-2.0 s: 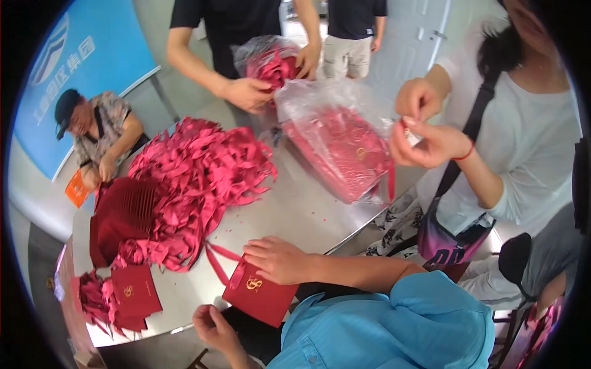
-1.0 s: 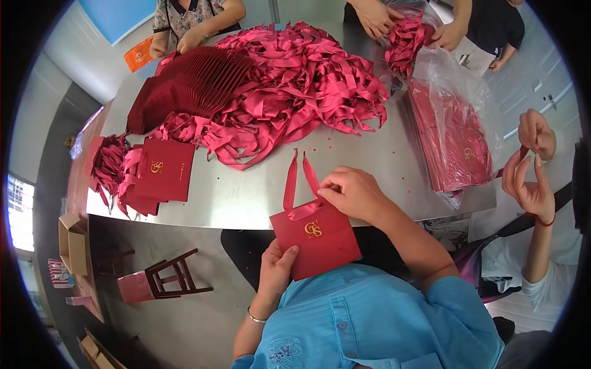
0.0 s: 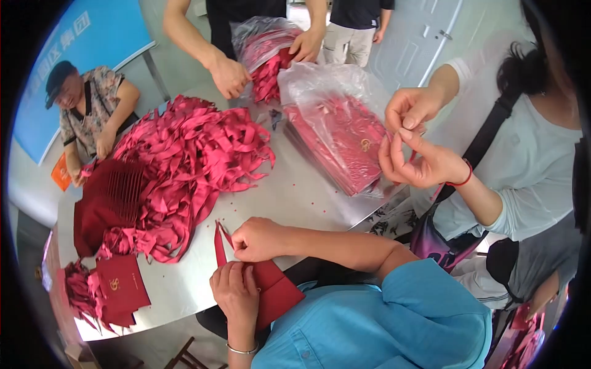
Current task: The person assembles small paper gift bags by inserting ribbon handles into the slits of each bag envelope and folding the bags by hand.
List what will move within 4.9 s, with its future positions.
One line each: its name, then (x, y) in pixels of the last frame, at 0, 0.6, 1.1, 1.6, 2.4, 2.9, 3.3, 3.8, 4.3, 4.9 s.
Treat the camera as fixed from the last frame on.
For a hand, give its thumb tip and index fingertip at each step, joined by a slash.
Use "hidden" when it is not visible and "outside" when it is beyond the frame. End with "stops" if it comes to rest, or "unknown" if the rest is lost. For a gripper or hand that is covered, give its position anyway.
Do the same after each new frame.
red paper gift bag: (269, 292) (266, 291) (266, 292) (264, 290) (259, 293) (261, 294) (263, 297) (270, 304) (277, 311) (268, 283)
left hand: (249, 270)/(240, 265) (245, 269)/(240, 268) (244, 269)/(241, 269) (238, 272)/(229, 266) (232, 309)/(220, 306) (236, 307)/(223, 302) (236, 308)/(232, 302) (240, 306)/(236, 297) (248, 302)/(244, 292) (239, 280)/(244, 265)
right hand: (242, 253)/(243, 252) (239, 261)/(237, 252) (238, 253)/(235, 248) (255, 260)/(257, 250) (258, 259)/(258, 250) (255, 259)/(259, 252) (255, 262)/(257, 255) (258, 257)/(258, 252) (262, 237)/(261, 235) (151, 224)/(153, 220)

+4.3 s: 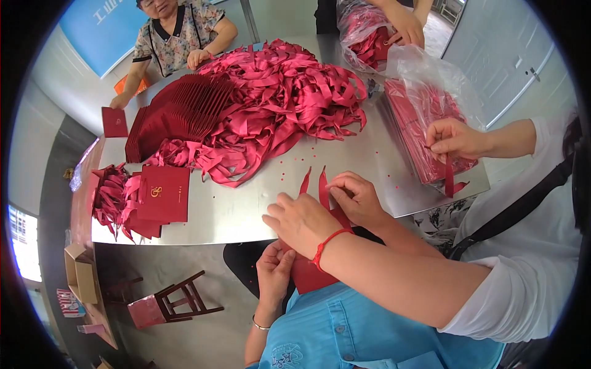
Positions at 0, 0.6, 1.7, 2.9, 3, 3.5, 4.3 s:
red paper gift bag: (316, 268) (322, 236) (284, 227) (313, 259) (312, 260) (310, 260) (308, 257)
left hand: (291, 249)/(290, 239) (295, 224)/(305, 211) (270, 257)/(273, 254) (296, 246)/(290, 240) (295, 247)/(288, 242) (290, 246)/(283, 242) (290, 242)/(283, 238)
right hand: (332, 190)/(332, 189) (226, 142)/(229, 139) (291, 217)/(288, 207) (274, 160)/(269, 152) (271, 161)/(267, 154) (260, 168)/(268, 165) (280, 177)/(283, 172)

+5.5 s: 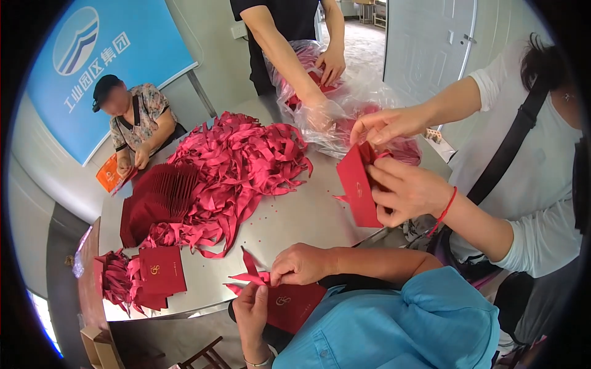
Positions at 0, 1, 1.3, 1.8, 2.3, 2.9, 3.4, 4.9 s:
red paper gift bag: (291, 304) (288, 298) (292, 294) (305, 297) (285, 310) stops
pink ribbon handle: (259, 276) (276, 270) (312, 278) (317, 282) (263, 263) (268, 288) (266, 286) hidden
left hand: (264, 286)/(266, 287) (261, 280)/(265, 286) (272, 281)/(274, 287) (285, 278)/(281, 281) (251, 279)/(252, 287) (271, 309)/(275, 296) (273, 300)/(272, 291) (276, 294)/(277, 285)
right hand: (281, 282)/(275, 285) (278, 273)/(272, 259) (244, 273)/(241, 268) (266, 278)/(268, 266) (270, 259)/(259, 256) (273, 284)/(267, 284) (269, 283)/(264, 283) (281, 289)/(282, 286)

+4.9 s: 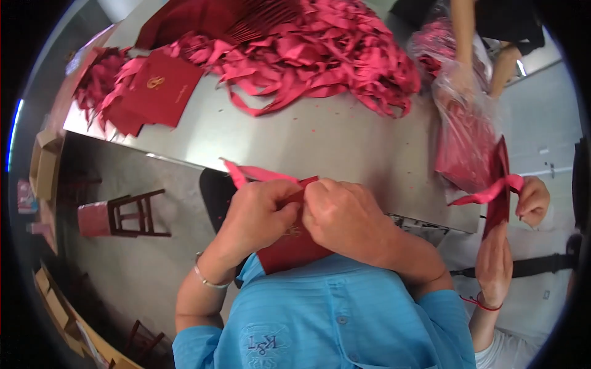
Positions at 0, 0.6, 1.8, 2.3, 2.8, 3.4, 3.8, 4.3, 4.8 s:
red paper gift bag: (294, 235) (301, 234) (301, 231) (310, 224) (311, 224) (314, 220) (316, 217) (314, 221) (311, 222)
pink ribbon handle: hidden (329, 212) (300, 179) (317, 170) (323, 181) (322, 185) (322, 182) (321, 187) (323, 190)
left hand: (297, 205)/(304, 195) (303, 209)/(302, 194) (293, 209)/(290, 192) (309, 205)/(314, 182) (308, 204)/(318, 165) (309, 199)/(317, 172) (309, 198)/(315, 173) (309, 196)/(314, 174) (308, 189)/(308, 174)
right hand: (312, 206)/(319, 204) (318, 181)/(308, 175) (293, 143)/(295, 137) (314, 135)/(317, 129) (319, 135)/(321, 131) (298, 129)/(302, 124) (287, 120)/(290, 116) stops

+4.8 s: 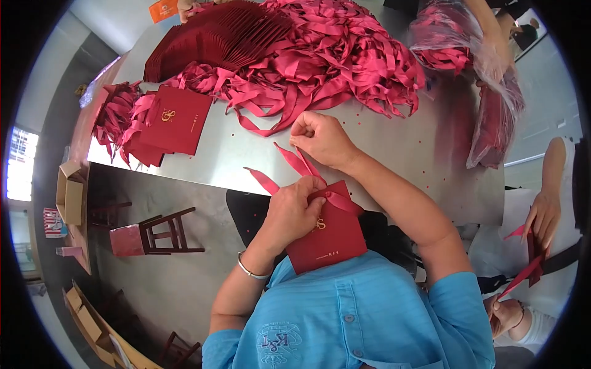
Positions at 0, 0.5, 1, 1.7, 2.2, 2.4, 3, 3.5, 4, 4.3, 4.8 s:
pink ribbon handle: (335, 198) (339, 198) (342, 197) (344, 204) (347, 205) (349, 208) (358, 213) (378, 211) (373, 183) (341, 202) (336, 204)
left hand: (319, 199)/(319, 185) (324, 199)/(325, 185) (330, 198)/(331, 186) (337, 204)/(341, 190) (330, 200)/(334, 186) (332, 201)/(335, 186) (335, 201)/(335, 190) (334, 199)/(337, 188) (338, 195)/(335, 188) (320, 187)/(327, 176) (301, 187)/(318, 183)
right hand: (293, 138)/(295, 132) (302, 157)/(298, 152) (313, 160)/(327, 157) (314, 141)/(321, 140) (357, 207)/(361, 194) (356, 218)/(365, 210) (355, 220)/(364, 216) (381, 208)/(365, 201) (365, 200)/(365, 190) (339, 186)/(336, 186) (331, 191)/(331, 193)

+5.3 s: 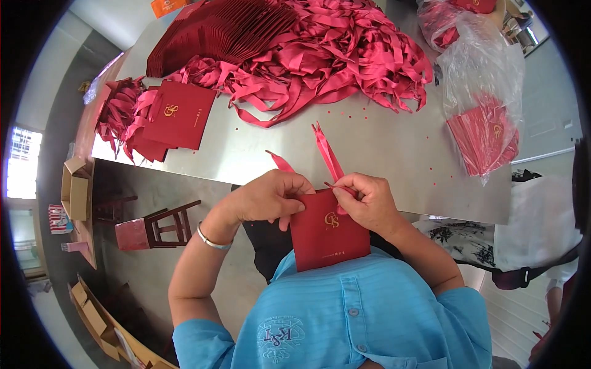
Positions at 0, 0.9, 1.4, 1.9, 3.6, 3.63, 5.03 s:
red paper gift bag: (329, 229) (328, 230) (327, 227) (328, 222) (328, 235) (328, 236) (349, 220)
left hand: (298, 207)/(312, 202) (307, 211)/(316, 204) (314, 210)/(320, 204) (313, 207)/(313, 199) (311, 199)/(317, 197) (310, 198)/(317, 197) (316, 205)/(319, 198)
right hand: (338, 190)/(337, 190) (340, 192)/(338, 192) (339, 191)/(336, 191) (339, 200)/(343, 200) (316, 208)/(319, 201) (316, 208)/(320, 200) (322, 164)/(316, 150)

